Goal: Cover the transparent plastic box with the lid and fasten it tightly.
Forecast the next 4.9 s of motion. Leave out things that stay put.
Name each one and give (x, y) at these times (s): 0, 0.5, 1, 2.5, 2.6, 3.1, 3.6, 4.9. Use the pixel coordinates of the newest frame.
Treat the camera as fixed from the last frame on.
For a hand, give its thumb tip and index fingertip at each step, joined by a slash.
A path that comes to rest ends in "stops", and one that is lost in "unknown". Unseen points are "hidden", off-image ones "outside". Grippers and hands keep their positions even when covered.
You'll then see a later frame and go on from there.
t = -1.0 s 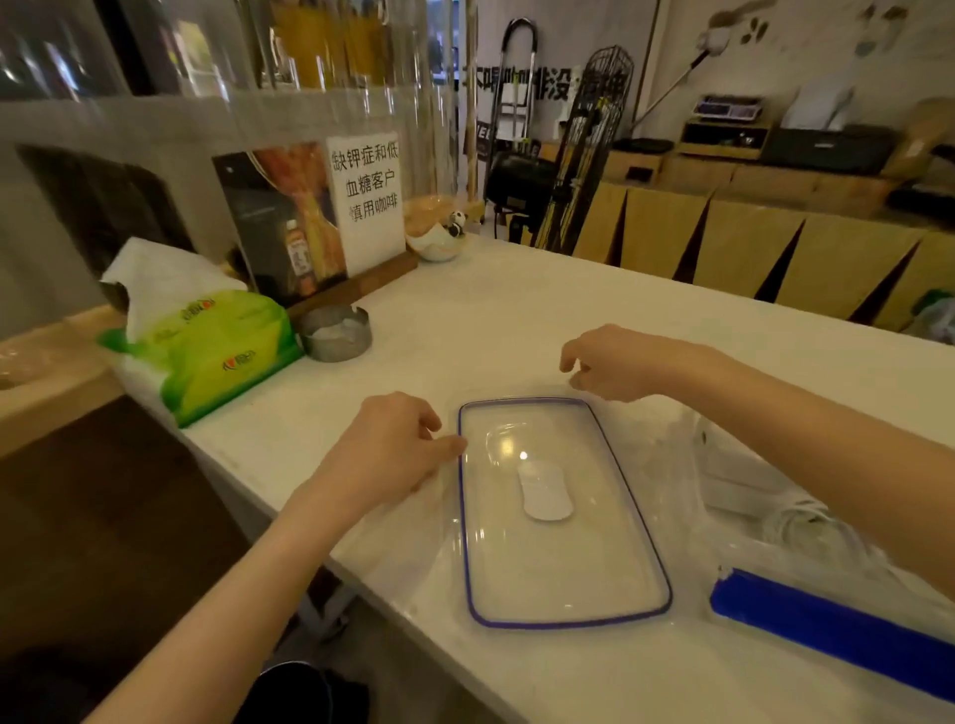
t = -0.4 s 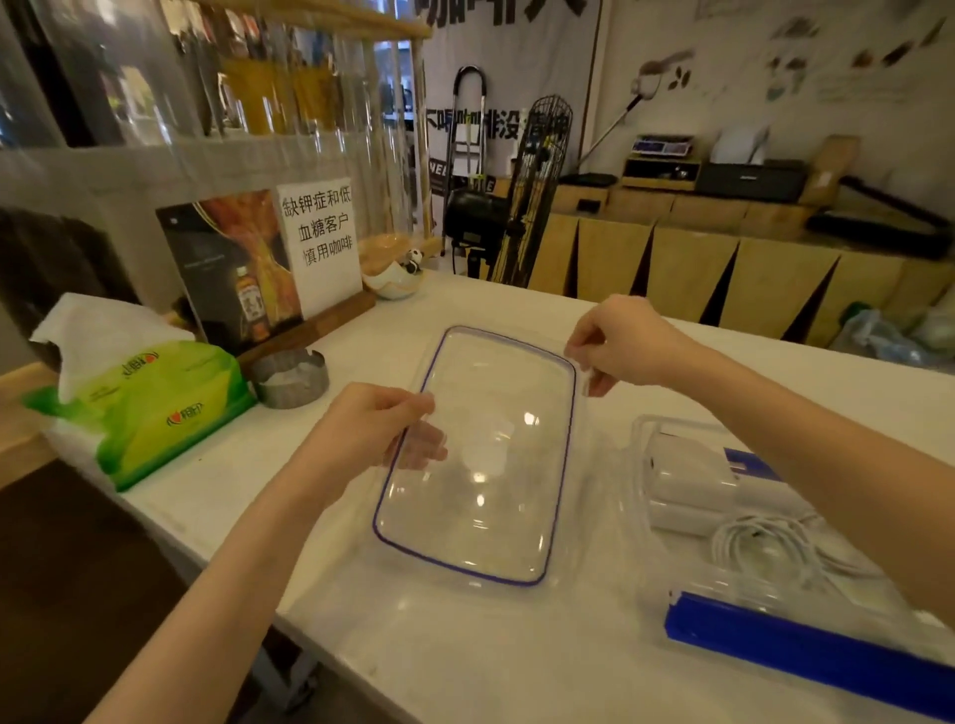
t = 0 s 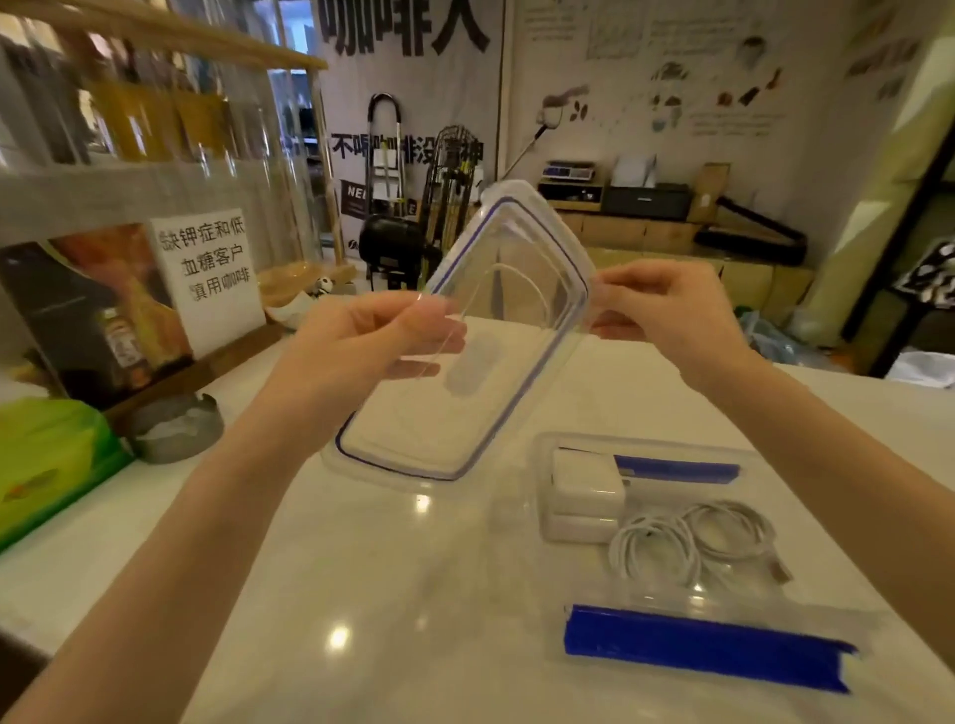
clear plastic lid with blue rim: (470, 340) (683, 452) (675, 497) (631, 493) (627, 493) (628, 495) (629, 494) (616, 490)
left hand: (445, 301)/(471, 303) (796, 536)/(806, 448) (796, 634)/(769, 570) (616, 635)/(606, 516) (609, 648)/(599, 518) (596, 623)/(601, 514) (603, 590)/(608, 510) (565, 411)/(563, 408)
right hand: (593, 286)/(582, 279) (749, 397)/(745, 387) (767, 451)/(759, 427) (752, 574)/(700, 497) (711, 644)/(682, 538) (715, 616)/(687, 530) (730, 580)/(687, 537) (645, 418)/(630, 414)

